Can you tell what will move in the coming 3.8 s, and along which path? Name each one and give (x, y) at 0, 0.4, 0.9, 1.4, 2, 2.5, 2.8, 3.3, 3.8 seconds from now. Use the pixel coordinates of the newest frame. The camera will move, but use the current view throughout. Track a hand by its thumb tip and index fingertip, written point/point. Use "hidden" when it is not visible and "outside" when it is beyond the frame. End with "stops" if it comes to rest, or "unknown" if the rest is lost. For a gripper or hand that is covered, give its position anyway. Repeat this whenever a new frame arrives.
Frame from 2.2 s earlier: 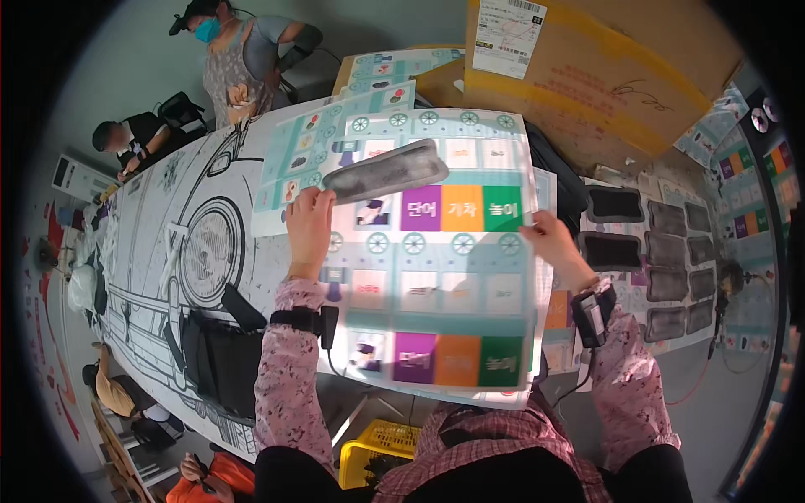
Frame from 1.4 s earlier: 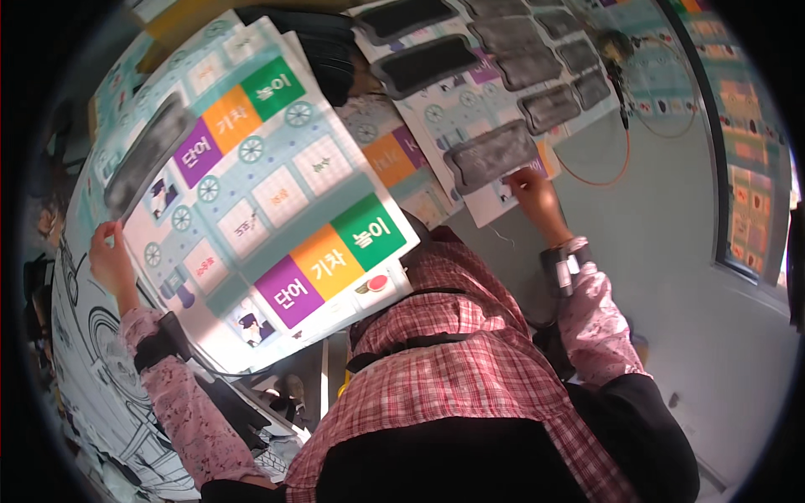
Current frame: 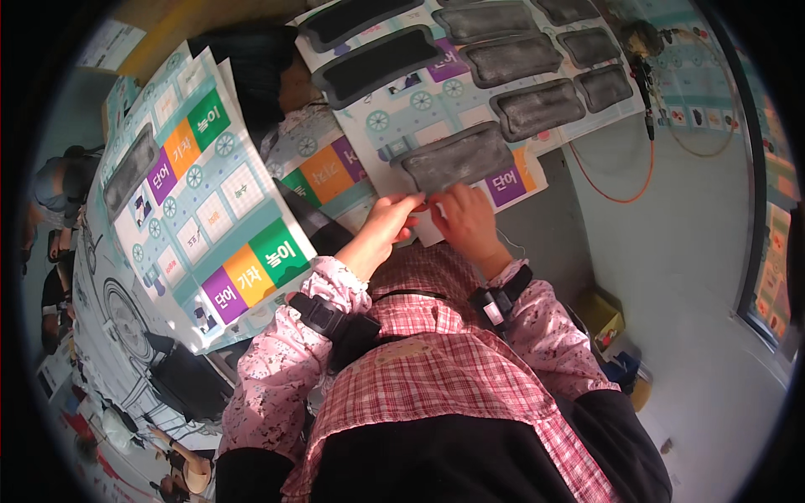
gray fabric pad: (455, 160) (472, 155) (155, 213) (150, 212) stops
gray fabric pad: (538, 109) (538, 109) (538, 109) (538, 109) (538, 109) (538, 109) (538, 104) (542, 104) (560, 88)
left hand: (419, 194)/(422, 201) (436, 189)/(431, 193) (140, 282)/(126, 253) (144, 256)/(145, 255) (137, 261)/(139, 256) (131, 266)/(126, 269) (125, 267)/(120, 266) (103, 250)/(94, 251) (484, 153)/(482, 152)
right hand: (438, 206)/(439, 199) (529, 180)/(486, 188) (228, 112)/(197, 145) (199, 197)/(191, 175) (386, 123)/(389, 112) (513, 149)/(522, 146) (521, 144)/(524, 133) (516, 147)/(521, 141) (571, 113)/(579, 104)

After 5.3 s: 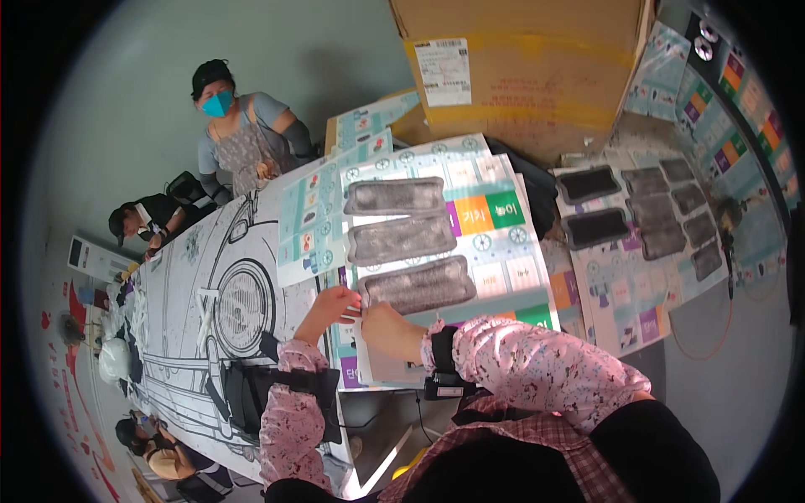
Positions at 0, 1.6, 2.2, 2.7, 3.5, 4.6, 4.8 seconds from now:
gray fabric pad: (663, 240) (663, 240) (653, 242) (682, 219) (414, 351) (434, 345) (438, 340)
left hand: (356, 297)/(357, 300) (636, 252)/(632, 253) (652, 264)/(650, 266) (633, 263)/(670, 271) (335, 381)/(343, 354) (478, 367)/(480, 348) (473, 352)/(466, 336)
right hand: (378, 333)/(377, 331) (670, 247)/(669, 244) (679, 237)/(680, 240) (692, 214)/(688, 216) (478, 328)/(479, 326) (541, 278)/(542, 277) (630, 242)/(631, 240)

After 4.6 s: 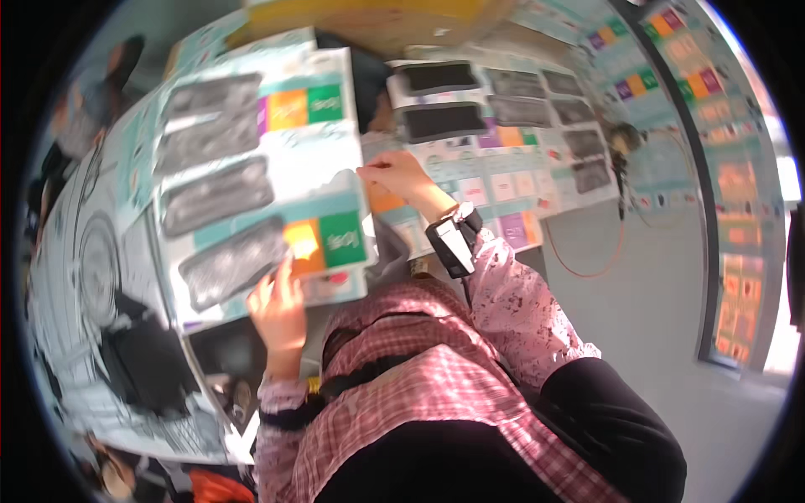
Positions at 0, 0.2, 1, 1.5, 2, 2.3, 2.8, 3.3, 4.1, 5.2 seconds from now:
gray fabric pad: (234, 262) (236, 255) (243, 239) (237, 249) (231, 262) (232, 250) (235, 246) (255, 232) (237, 270) (237, 270)
gray fabric pad: (521, 112) (521, 112) (492, 97) (461, 84) (315, 97) (316, 82) stops
gray fabric pad: (516, 83) (516, 83) (516, 83) (516, 83) (516, 83) (516, 83) (516, 83) (527, 83) (334, 141) (325, 183)
left hand: (294, 284)/(290, 260) (283, 266)/(270, 247) (271, 262)/(266, 244) (293, 262)/(281, 237) (299, 267)/(286, 250) (297, 254)/(280, 233) (277, 268)/(261, 240) (278, 253)/(264, 231) (269, 169)/(317, 142) (182, 320)/(174, 314)
right hand: (364, 176)/(370, 176) (492, 144)/(494, 143) (548, 106)/(553, 101) (445, 31)/(447, 29) (268, 53)/(276, 46) outside (514, 98)/(517, 96) (514, 93)/(515, 90) (329, 182)/(323, 173) (322, 251)/(313, 245)

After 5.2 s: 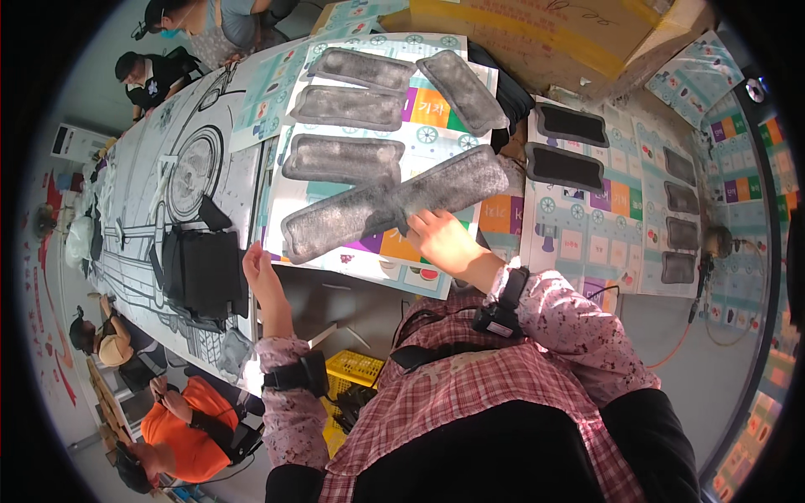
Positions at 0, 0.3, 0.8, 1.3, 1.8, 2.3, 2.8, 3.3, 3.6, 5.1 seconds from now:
gray fabric pad: (362, 69) (362, 69) (362, 69) (362, 69) (362, 69) (362, 69) (362, 69) (362, 69) (362, 69) (296, 40)
gray fabric pad: (348, 107) (348, 107) (348, 107) (348, 107) (348, 107) (348, 107) (348, 107) (348, 107) (348, 107) (281, 80)
gray fabric pad: (343, 160) (343, 160) (343, 160) (343, 160) (343, 160) (343, 160) (343, 160) (343, 160) (343, 160) (332, 174)
gray fabric pad: (341, 220) (341, 220) (341, 220) (341, 220) (347, 245) (324, 242) (323, 237) (323, 237) (323, 237) (310, 239)
gray fabric pad: (450, 186) (445, 192) (456, 194) (444, 208) (444, 208) (444, 208) (444, 208) (444, 208) (444, 208) (450, 168)
colorful printed sheet: (392, 153) (392, 153) (389, 158) (387, 157) (391, 152) (393, 156) (390, 157) (390, 157) (392, 158) (367, 121)
left hand: (263, 252)/(257, 245) (268, 235)/(265, 227) (265, 215)/(258, 208) (276, 212)/(270, 203) (294, 259)/(300, 262) (271, 229)/(271, 229) (272, 204)/(277, 202) (279, 176)/(285, 171) (283, 173)/(292, 166) (271, 180)/(274, 160)
right hand: (423, 245)/(418, 236) (433, 244)/(427, 234) (451, 253)/(449, 247) (472, 260)/(469, 251) (502, 199)/(498, 202) (500, 202)/(498, 207) (501, 212)/(498, 213) (486, 211)/(488, 210) (490, 219)/(487, 220) (493, 194)/(484, 190)

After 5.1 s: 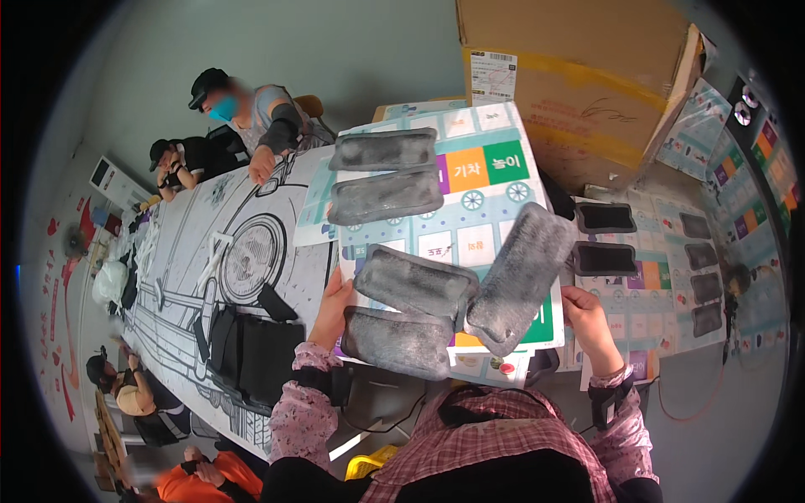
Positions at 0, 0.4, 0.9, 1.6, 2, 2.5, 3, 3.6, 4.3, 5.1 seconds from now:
gray fabric pad: (384, 151) (347, 152) (294, 172) (303, 134) (303, 134) hidden hidden hidden hidden hidden
gray fabric pad: (386, 196) (359, 196) (317, 201) (310, 154) (310, 154) hidden hidden hidden hidden hidden
gray fabric pad: (416, 283) (395, 265) (350, 238) (313, 184) (313, 184) hidden hidden hidden hidden hidden
gray fabric pad: (396, 342) (388, 322) (358, 286) (308, 221) (308, 221) hidden hidden hidden hidden hidden
gray fabric pad: (521, 277) (490, 237) (418, 184) (373, 150) hidden hidden hidden hidden hidden hidden
colorful printed sheet: (443, 233) (416, 214) (364, 199) (333, 164) (333, 164) hidden hidden hidden hidden hidden
left hand: (352, 283)/(352, 263) (340, 283)/(339, 261) (307, 277)/(303, 264) (282, 256)/(289, 256) (375, 432)/(385, 433) (422, 473)/(418, 472) (528, 410)/(519, 414) (609, 254)/(614, 239) (618, 277)/(628, 258) (613, 271)/(618, 256)
right hand: (560, 297)/(551, 294) (581, 299)/(572, 295) (615, 301)/(608, 296) (626, 308)/(618, 303) (646, 310)/(638, 305) (703, 368)/(697, 361) (728, 362)/(723, 356) (707, 330)/(701, 329) (647, 293)/(641, 293) (634, 280)/(630, 267)

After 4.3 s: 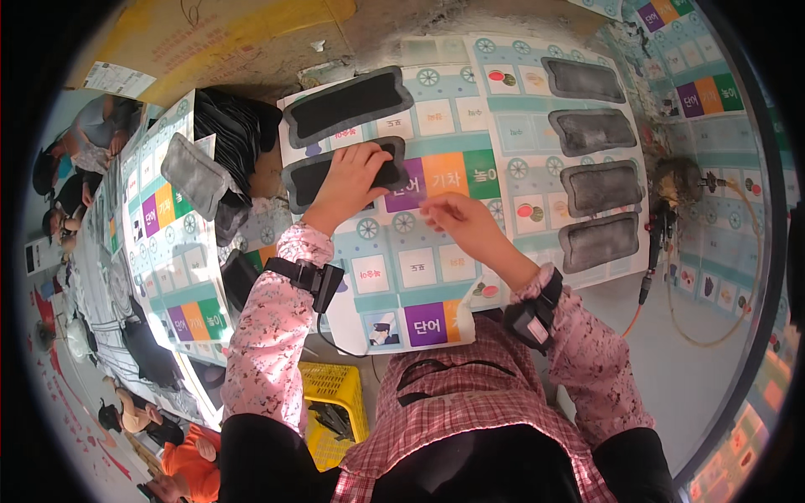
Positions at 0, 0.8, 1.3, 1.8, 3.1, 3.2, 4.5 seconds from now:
black pad with gray border: (342, 174) (339, 176) (360, 169) (341, 171) (472, 121) (465, 123) (468, 114)
black pad with gray border: (347, 106) (347, 106) (347, 106) (347, 106) (347, 106) (347, 106) (256, 66)
left hand: (381, 191)/(391, 158) (367, 185)/(369, 162) (297, 174)/(289, 172) (294, 165)/(289, 164) (393, 126)/(396, 118) (387, 127)/(390, 118) (210, 81)/(184, 81)
right hand: (435, 214)/(428, 211) (414, 190)/(404, 171) unknown

